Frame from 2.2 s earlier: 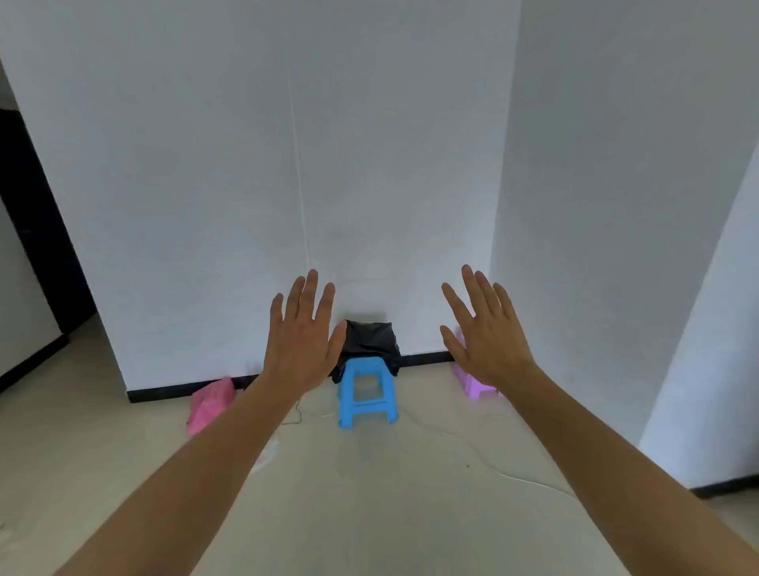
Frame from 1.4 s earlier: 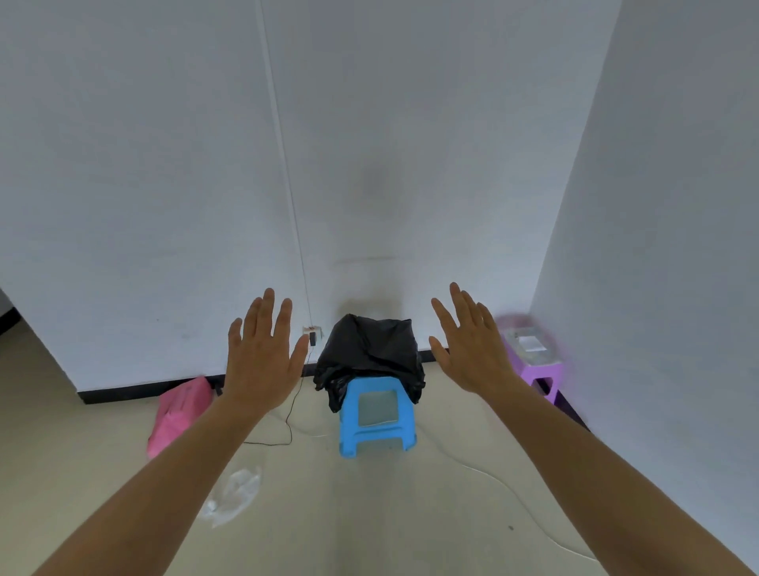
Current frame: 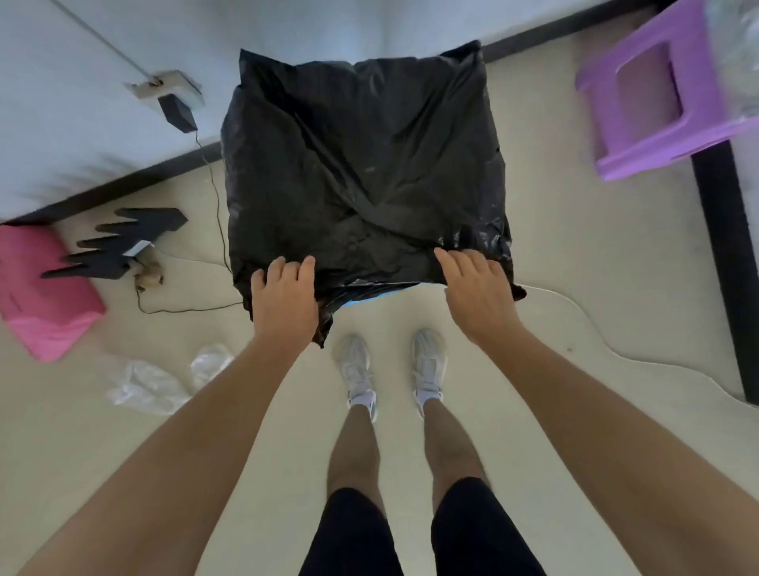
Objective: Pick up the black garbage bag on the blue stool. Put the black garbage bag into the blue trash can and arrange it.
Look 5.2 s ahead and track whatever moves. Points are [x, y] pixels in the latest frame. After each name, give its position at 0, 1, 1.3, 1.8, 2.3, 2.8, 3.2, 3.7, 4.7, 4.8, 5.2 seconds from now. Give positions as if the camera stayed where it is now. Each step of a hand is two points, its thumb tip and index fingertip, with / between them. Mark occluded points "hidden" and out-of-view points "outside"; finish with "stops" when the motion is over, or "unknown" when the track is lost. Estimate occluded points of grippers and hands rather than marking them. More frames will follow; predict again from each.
black garbage bag: [369, 178] outside outside outside outside outside outside outside outside outside outside
right hand: [456, 295]/[445, 253] outside outside outside outside outside outside outside outside outside outside

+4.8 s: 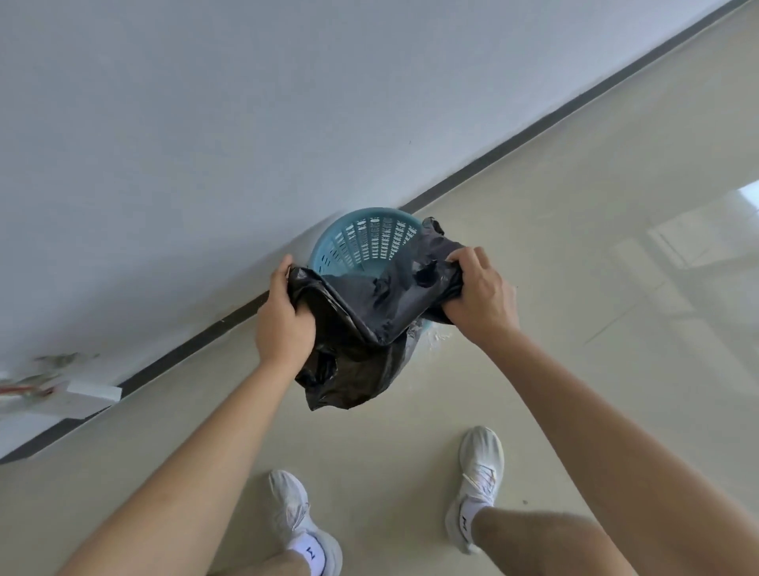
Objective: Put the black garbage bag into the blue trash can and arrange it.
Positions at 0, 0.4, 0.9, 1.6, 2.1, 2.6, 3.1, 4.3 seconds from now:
black garbage bag: [370, 318] [381, 315] [381, 280] [380, 298] [381, 298] [385, 295] [402, 295] [400, 279]
blue perforated trash can: [368, 259] [368, 259] [368, 259] [368, 259] [368, 259] [368, 259] [421, 297] [396, 299]
left hand: [296, 293]/[287, 256] [343, 262]/[339, 236] [314, 232]/[310, 219] [352, 269]/[335, 257] [313, 236]/[309, 248] [345, 248]/[335, 268] [333, 241]/[324, 265] [344, 248]/[350, 228]
right hand: [450, 295]/[449, 263] [414, 290]/[410, 271] [430, 232]/[427, 206] [412, 270]/[420, 256] [393, 307]/[396, 255] [395, 281]/[409, 283] [407, 256]/[406, 252] [434, 230]/[435, 239]

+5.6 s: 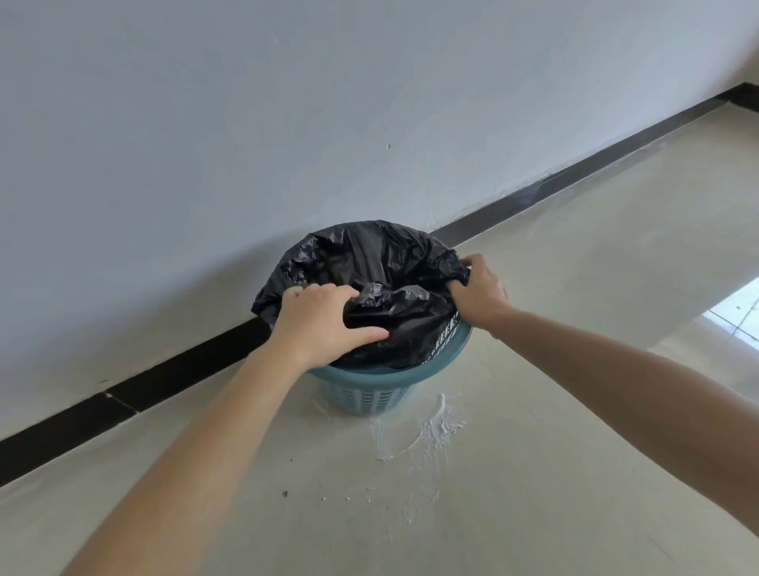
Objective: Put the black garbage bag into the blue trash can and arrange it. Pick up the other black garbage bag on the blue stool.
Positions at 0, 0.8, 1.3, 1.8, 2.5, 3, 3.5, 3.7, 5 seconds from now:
left hand: [386, 325]/[358, 296] [354, 369]/[391, 359] [330, 312]/[300, 288] [314, 358]/[316, 360] [310, 310]/[272, 269] [359, 323]/[343, 321] [311, 275]/[282, 238] [310, 251]/[279, 200] unknown
right hand: [454, 280]/[459, 265] [489, 322]/[481, 316] [484, 305]/[472, 302] [460, 328]/[452, 327] [447, 272]/[447, 260] [397, 317]/[403, 264] [392, 257]/[406, 213] [397, 254]/[409, 202] unknown

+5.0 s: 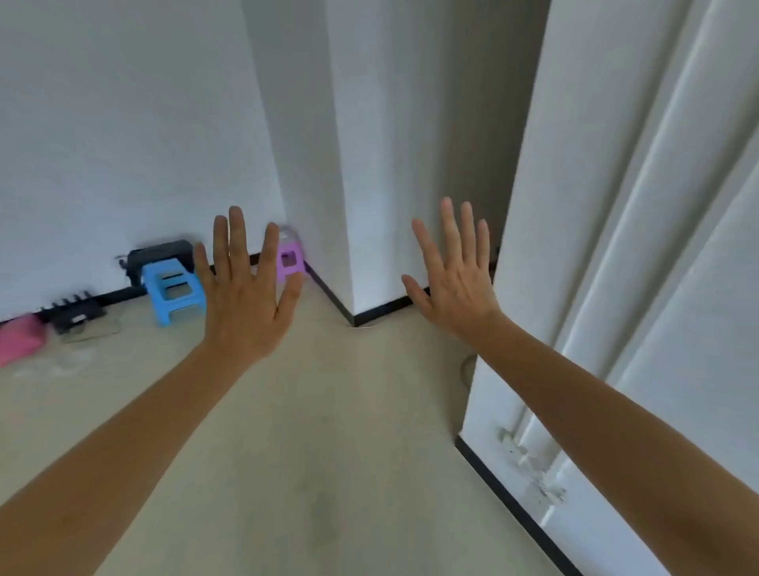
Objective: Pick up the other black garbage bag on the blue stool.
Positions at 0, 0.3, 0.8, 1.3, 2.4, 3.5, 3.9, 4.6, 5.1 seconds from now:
black garbage bag: [160, 255] [160, 255] [160, 255] [160, 255] [160, 255] [144, 248] [125, 204] [167, 170] [171, 237]
left hand: [295, 271]/[268, 224] [36, 266]/outside [82, 203]/[62, 182] [65, 180]/[48, 163] [77, 173]/[69, 167] [115, 250]/[116, 251] [123, 174]/[124, 175] [158, 148]/[158, 149] [171, 198]/[177, 202]
right hand: [405, 270]/[420, 217] [158, 255]/[152, 205] [148, 218]/[146, 181] [116, 184]/[111, 157] [127, 181]/[129, 168] [167, 241]/[168, 243] [134, 199]/[141, 200] [153, 180]/[155, 172] [156, 241]/[158, 243]

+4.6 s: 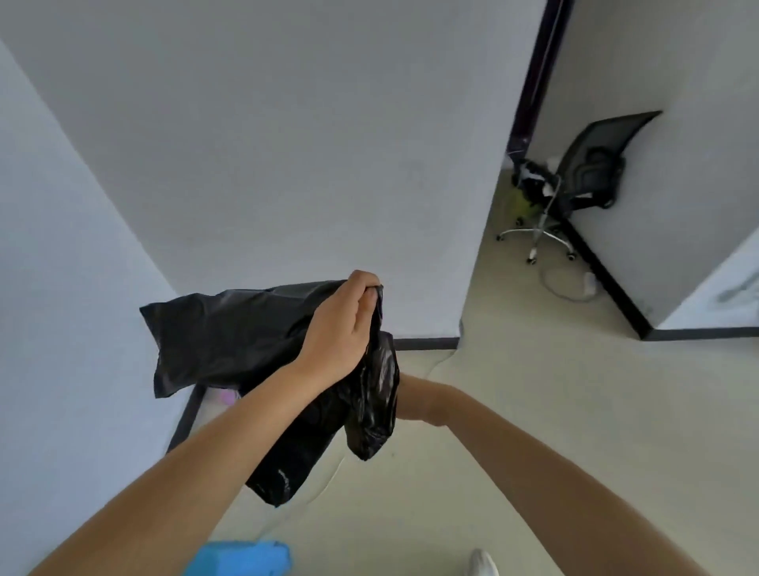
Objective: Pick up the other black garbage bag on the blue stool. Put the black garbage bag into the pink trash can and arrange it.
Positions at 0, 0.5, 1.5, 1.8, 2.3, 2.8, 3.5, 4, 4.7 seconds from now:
black garbage bag: [279, 356] outside outside outside outside outside outside outside outside
left hand: [372, 291]/[379, 293] outside outside outside outside outside outside outside outside
right hand: [353, 409]/[336, 381] outside outside outside outside outside outside outside outside

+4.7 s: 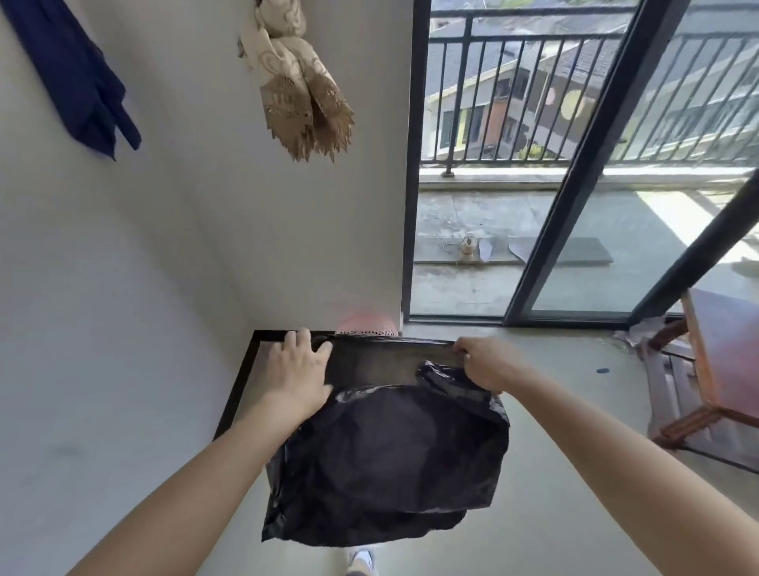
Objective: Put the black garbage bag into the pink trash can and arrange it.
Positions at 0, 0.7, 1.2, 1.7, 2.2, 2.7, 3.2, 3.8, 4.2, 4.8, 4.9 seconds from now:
black garbage bag: [385, 445] [391, 282] [369, 288] [361, 326] [360, 351] [366, 345] [367, 353] [377, 348] [370, 343] [358, 335] [358, 335]
pink perforated trash can: [366, 325] [366, 325] [366, 325] [366, 325] [366, 325] [366, 325] [379, 361] [381, 362] [371, 356] [357, 353] [357, 353]
left hand: [334, 385]/[323, 347] [353, 287]/[344, 256] [336, 313]/[332, 291] [344, 345]/[343, 319] [341, 348]/[351, 336] [341, 342]/[341, 326] [347, 335]/[352, 330] [351, 330]/[348, 341] [342, 337]/[340, 336] [377, 349]/[375, 338] [372, 345]/[374, 342]
right hand: [469, 354]/[454, 349] [447, 269]/[445, 255] [405, 271]/[412, 263] [383, 332]/[373, 317] [380, 354]/[371, 353] [391, 341]/[399, 338] [375, 343]/[373, 341] [385, 331]/[385, 320] [385, 331]/[393, 329] [394, 330]/[390, 338] [394, 332]/[390, 339]

